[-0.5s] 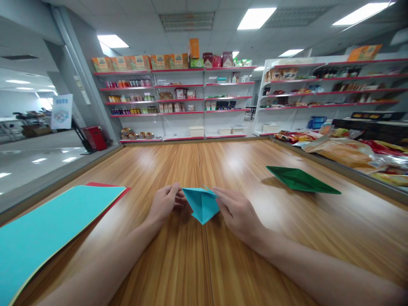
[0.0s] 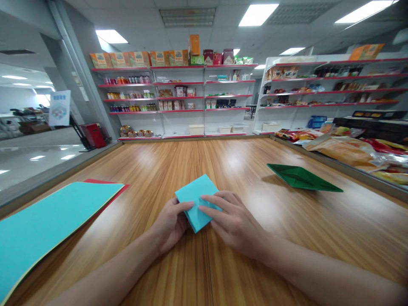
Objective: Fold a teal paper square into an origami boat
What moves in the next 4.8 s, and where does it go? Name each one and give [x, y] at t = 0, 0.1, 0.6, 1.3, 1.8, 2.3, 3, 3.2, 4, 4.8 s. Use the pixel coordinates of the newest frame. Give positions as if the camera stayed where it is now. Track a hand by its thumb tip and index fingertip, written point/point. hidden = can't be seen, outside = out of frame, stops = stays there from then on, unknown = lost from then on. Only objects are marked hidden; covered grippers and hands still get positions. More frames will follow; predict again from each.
folded teal origami paper: [198, 201] [199, 201] [200, 200] [199, 206] [201, 208] [204, 210] [204, 205] [204, 205] [199, 229] [200, 230]
left hand: [196, 200]/[198, 192] [198, 204]/[197, 190] [199, 204]/[199, 189] [184, 193]/[195, 194] [195, 200]/[200, 197] [189, 194]/[190, 197] [194, 199]/[197, 183] [195, 200]/[195, 180] [208, 228]/[207, 223] [203, 216]/[197, 226]
right hand: [213, 217]/[200, 209] [215, 218]/[200, 211] [215, 217]/[201, 206] [217, 216]/[199, 208] [215, 221]/[198, 215] [224, 212]/[207, 206] [220, 215]/[202, 214] [219, 212]/[204, 212] [211, 225]/[208, 222] [215, 213]/[218, 216]

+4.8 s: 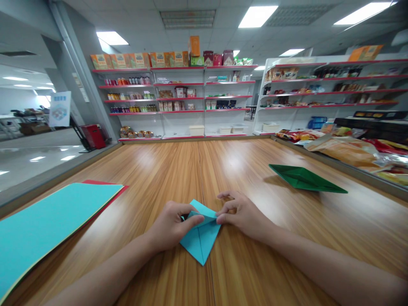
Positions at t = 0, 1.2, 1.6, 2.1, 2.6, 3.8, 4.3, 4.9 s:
left hand: [204, 218]/[198, 228] [205, 215]/[205, 204] [205, 235]/[205, 195] [204, 222]/[204, 220] [207, 220]/[210, 215] [205, 213]/[200, 233] [206, 217]/[203, 232] [205, 216]/[192, 238]
right hand: [216, 215]/[219, 218] [212, 214]/[211, 219] [214, 219]/[212, 219] [214, 219]/[214, 223] [216, 217]/[220, 226] [221, 204]/[229, 223] [219, 212]/[219, 220] [218, 212]/[217, 220]

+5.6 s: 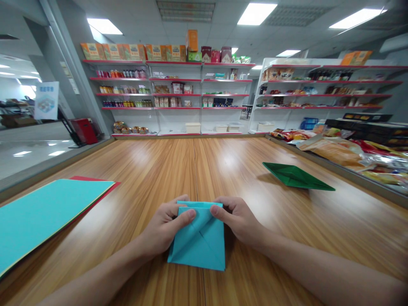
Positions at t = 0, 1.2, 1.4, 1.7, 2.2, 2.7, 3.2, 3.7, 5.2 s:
folded teal origami paper: [200, 235] [200, 231] [200, 232] [201, 231] [201, 231] [202, 212] [205, 218] [210, 221] [210, 220]
left hand: [196, 212]/[186, 234] [197, 209]/[200, 225] [197, 209]/[201, 224] [199, 209]/[203, 224] [199, 210]/[197, 227] [198, 208]/[198, 209] [198, 208]/[195, 202] [197, 209]/[190, 216] [197, 204]/[185, 211]
right hand: [211, 208]/[215, 220] [212, 208]/[216, 214] [212, 209]/[214, 211] [212, 210]/[215, 211] [212, 210]/[216, 216] [211, 209]/[211, 202] [211, 210]/[211, 217] [214, 205]/[209, 212] [213, 204]/[219, 219]

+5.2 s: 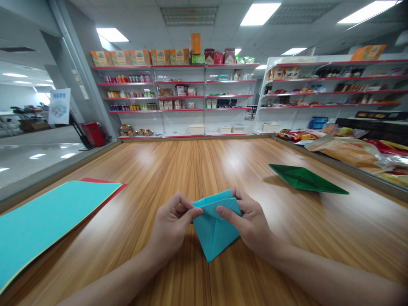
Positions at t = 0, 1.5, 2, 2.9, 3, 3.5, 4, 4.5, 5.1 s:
folded teal origami paper: [215, 224] [216, 225] [215, 227] [216, 227] [216, 226] [216, 226] [213, 227] [213, 224] [210, 260]
left hand: [201, 207]/[190, 214] [199, 206]/[201, 214] [205, 206]/[214, 215] [204, 209]/[209, 227] [201, 208]/[202, 232] [202, 208]/[204, 229] [199, 206]/[192, 232] [192, 200]/[201, 223] [219, 218]/[206, 225]
right hand: [218, 208]/[224, 223] [221, 205]/[217, 215] [220, 205]/[216, 214] [221, 206]/[218, 217] [221, 206]/[218, 217] [221, 206]/[218, 217] [219, 208]/[217, 219] [219, 208]/[215, 216] [200, 242]/[207, 246]

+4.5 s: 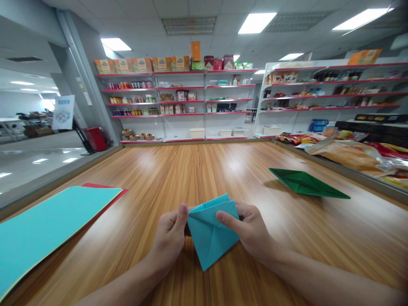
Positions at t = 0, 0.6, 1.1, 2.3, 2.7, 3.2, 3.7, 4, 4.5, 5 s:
folded teal origami paper: [213, 229] [209, 267] [207, 245] [209, 245] [207, 240] [207, 239] [211, 243] stops
left hand: [191, 206]/[200, 229] [218, 223]/[206, 231] [199, 205]/[197, 223] [203, 211]/[193, 234] [200, 211]/[194, 233] [201, 213]/[195, 236] [202, 214]/[199, 237] stops
right hand: [218, 213]/[215, 222] [200, 248]/[206, 253] [211, 220]/[207, 216] [217, 216]/[219, 219] [219, 210]/[216, 216] [221, 208]/[224, 225] [223, 209]/[233, 229] [223, 208]/[233, 228] [223, 209]/[233, 229] [225, 207]/[237, 230]

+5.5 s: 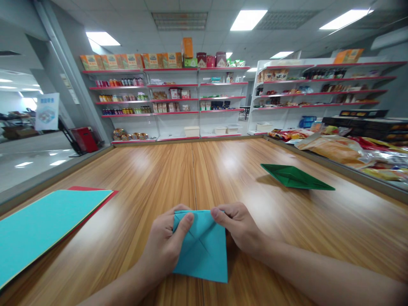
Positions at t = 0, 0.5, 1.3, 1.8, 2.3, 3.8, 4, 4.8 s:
folded teal origami paper: [201, 245] [201, 246] [202, 248] [201, 245] [201, 245] [201, 246] [204, 242] [202, 214]
left hand: [194, 214]/[194, 236] [193, 214]/[193, 235] [195, 214]/[189, 239] [194, 212]/[189, 235] [193, 212]/[191, 234] [194, 210]/[185, 234] [204, 224]/[204, 228] [192, 206]/[184, 190]
right hand: [211, 210]/[225, 231] [215, 207]/[229, 229] [213, 209]/[228, 231] [215, 204]/[227, 228] [208, 215]/[223, 231] [209, 215]/[226, 235] [213, 210]/[227, 231] [220, 195]/[229, 219]

